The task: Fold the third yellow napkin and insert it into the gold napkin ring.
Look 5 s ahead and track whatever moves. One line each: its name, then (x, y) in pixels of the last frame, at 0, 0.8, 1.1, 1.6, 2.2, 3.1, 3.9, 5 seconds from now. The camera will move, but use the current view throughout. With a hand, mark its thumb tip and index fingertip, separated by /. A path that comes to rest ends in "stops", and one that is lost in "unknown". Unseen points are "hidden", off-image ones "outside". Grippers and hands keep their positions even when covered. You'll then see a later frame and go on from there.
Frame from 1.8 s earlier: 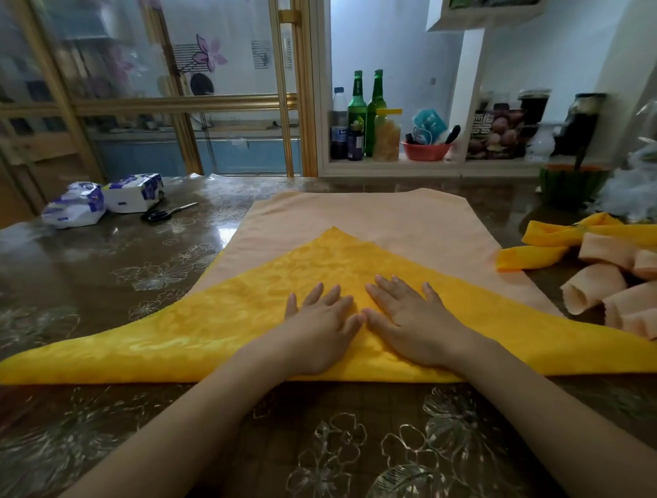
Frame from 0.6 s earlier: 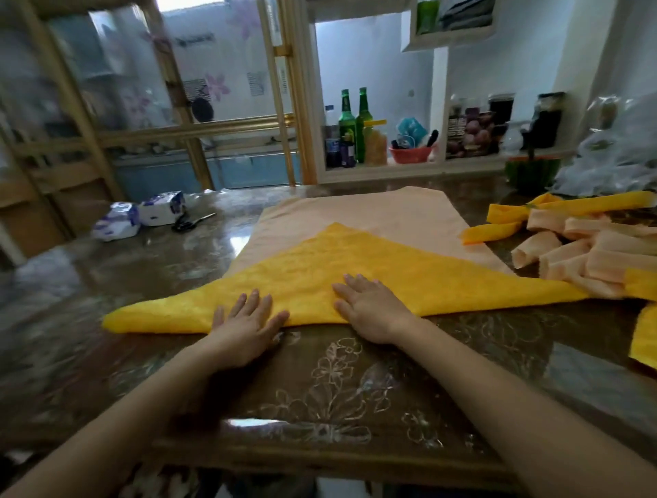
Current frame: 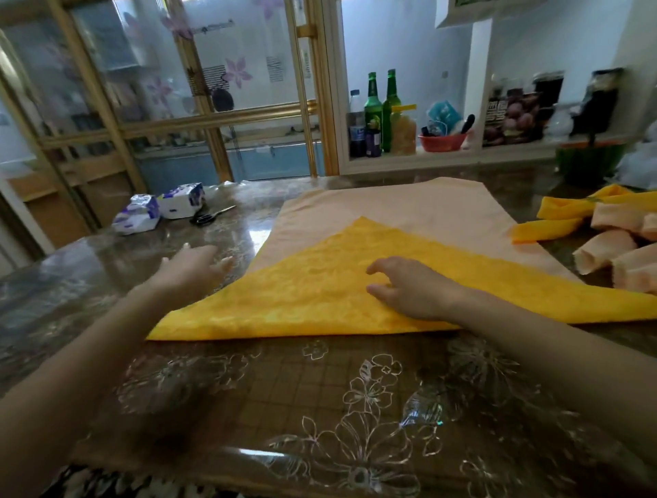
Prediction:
yellow patterned napkin: (354, 287) (370, 292) (370, 295) (373, 291) (374, 298) stops
left hand: (225, 262)/(204, 259) (346, 232)/(333, 232) (344, 230)/(341, 223) (346, 228)/(350, 227) (363, 232)/(359, 234) (352, 236)/(351, 238) (353, 238)/(354, 236) (359, 244)/(363, 239)
right hand: (366, 289)/(366, 272) (386, 231)/(402, 230) (391, 232)/(398, 229) (397, 231)/(387, 225) (391, 223)/(389, 231) (383, 236)/(379, 239) (375, 239)/(373, 237) (375, 245)/(373, 245)

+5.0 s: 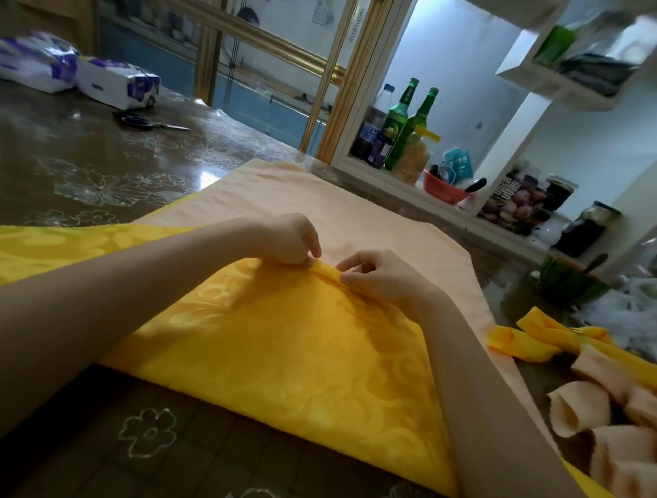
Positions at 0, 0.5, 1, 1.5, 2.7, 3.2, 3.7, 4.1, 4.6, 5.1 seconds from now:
yellow patterned napkin: (298, 339) (301, 344) (296, 345) (303, 342) (292, 348) (292, 338) (298, 354) (277, 372) (308, 355) (313, 348)
left hand: (315, 260)/(323, 254) (320, 270)/(305, 263) (307, 269)/(302, 261) (291, 259)/(303, 256) (302, 277)/(309, 253) (263, 262)/(270, 256) (301, 258)/(302, 253) (298, 312)/(295, 267) (282, 286)/(284, 266) (269, 272)/(286, 269)
right hand: (334, 271)/(332, 270) (342, 292)/(336, 282) (319, 267)/(329, 253) (367, 291)/(364, 280) (323, 300)/(348, 275) (376, 311)/(375, 300) (384, 338)/(375, 322) (303, 327)/(317, 282) (382, 324)/(383, 321) (404, 332)/(396, 318)

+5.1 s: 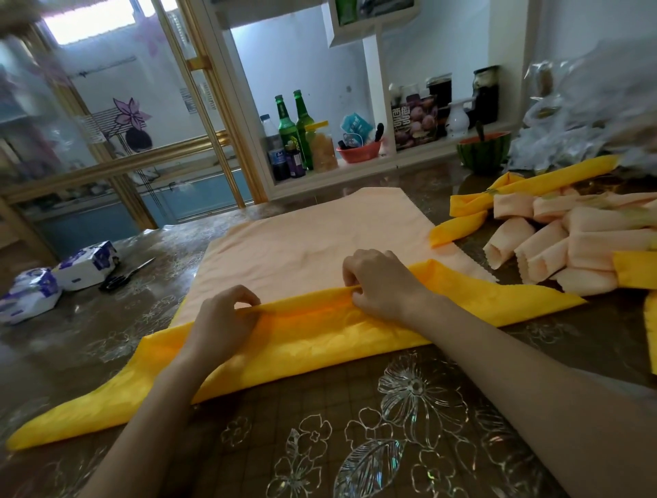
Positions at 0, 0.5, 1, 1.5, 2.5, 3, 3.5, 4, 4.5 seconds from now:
yellow patterned napkin: (308, 334) (315, 339) (314, 338) (316, 343) (320, 348) (326, 354) (305, 359) (350, 342) (360, 345)
left hand: (253, 311)/(261, 302) (281, 307)/(283, 293) (278, 312)/(283, 307) (272, 332)/(280, 324) (289, 344)/(294, 338) (313, 347)/(294, 350) (310, 330)/(299, 358) (335, 336)/(294, 360) (347, 342)/(293, 342)
right hand: (351, 284)/(343, 280) (341, 286)/(335, 285) (334, 300)/(326, 295) (355, 304)/(340, 305) (355, 332)/(346, 329) (352, 351)/(350, 344) (305, 327)/(308, 304) (414, 306)/(420, 278) (427, 344)/(435, 335)

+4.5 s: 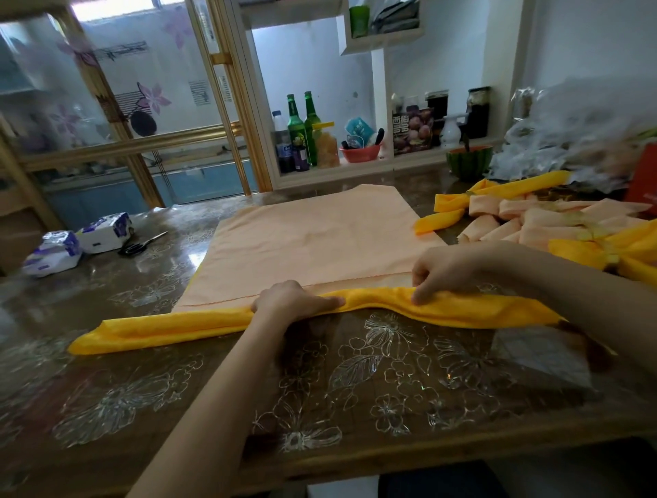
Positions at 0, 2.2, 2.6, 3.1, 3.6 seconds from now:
yellow patterned napkin: (351, 300) (294, 345) (290, 355) (305, 347) (308, 342)
left hand: (341, 298)/(295, 300) (273, 299)/(275, 303) (277, 356)/(277, 344) (286, 353)/(271, 350) (296, 285)/(301, 282)
right hand: (403, 297)/(410, 293) (304, 312)/(300, 315) (288, 353)/(317, 350) (328, 352)/(341, 343) (328, 352)/(310, 310)

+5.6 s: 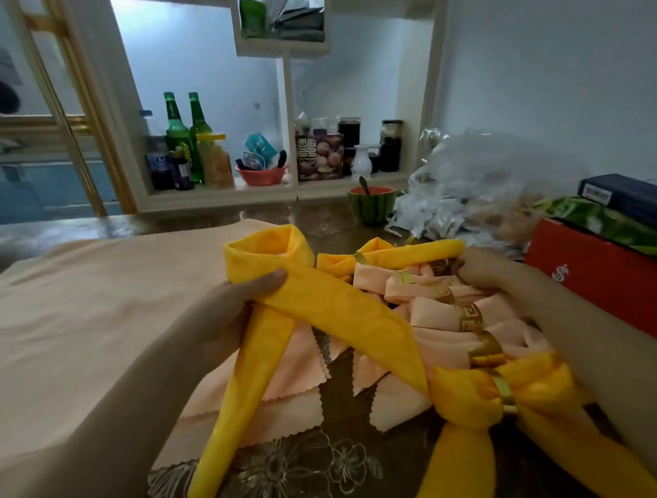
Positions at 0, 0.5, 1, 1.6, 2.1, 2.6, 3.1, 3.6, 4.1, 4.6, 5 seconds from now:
yellow patterned napkin: hidden hidden (117, 405) (113, 415) (103, 431) (114, 430) (112, 433) (103, 432) (131, 443) (98, 450) (101, 425)
gold napkin ring: hidden (429, 242) (178, 343) (164, 435) (170, 422) (170, 418) (159, 421) (155, 426) (139, 405) (129, 407) (130, 408)
right hand: (459, 267)/(455, 272) (432, 263)/(413, 257) (192, 355)/(165, 350) (173, 411)/(134, 421) (171, 424)/(160, 359) (170, 425)/(164, 376) (169, 406)/(142, 395) (174, 394)/(149, 396) (206, 433)/(182, 426) (150, 396)/(137, 395) (141, 405)/(136, 392)

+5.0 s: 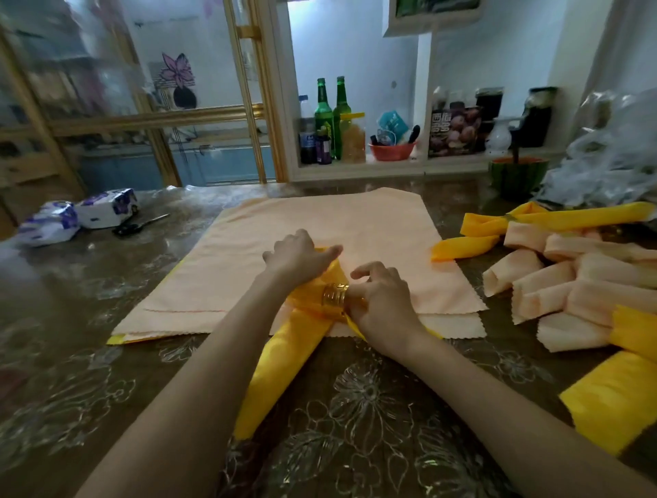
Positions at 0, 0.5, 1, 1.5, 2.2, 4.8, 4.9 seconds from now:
yellow patterned napkin: (311, 306) (302, 309) (299, 307) (316, 318) (327, 317) (357, 270) (356, 273)
gold napkin ring: (335, 296) (330, 299) (329, 289) (349, 294) (356, 286) (358, 256) (358, 260)
left hand: (337, 244)/(307, 241) (340, 267)/(326, 263) (317, 268)/(319, 256) (323, 294)/(338, 295) (375, 310)/(376, 261) unknown
right hand: (344, 294)/(336, 288) (339, 293)/(325, 296) (330, 285)/(329, 292) (352, 290)/(346, 276) (359, 280)/(352, 272) (375, 248)/(379, 239) (377, 250)/(381, 234)

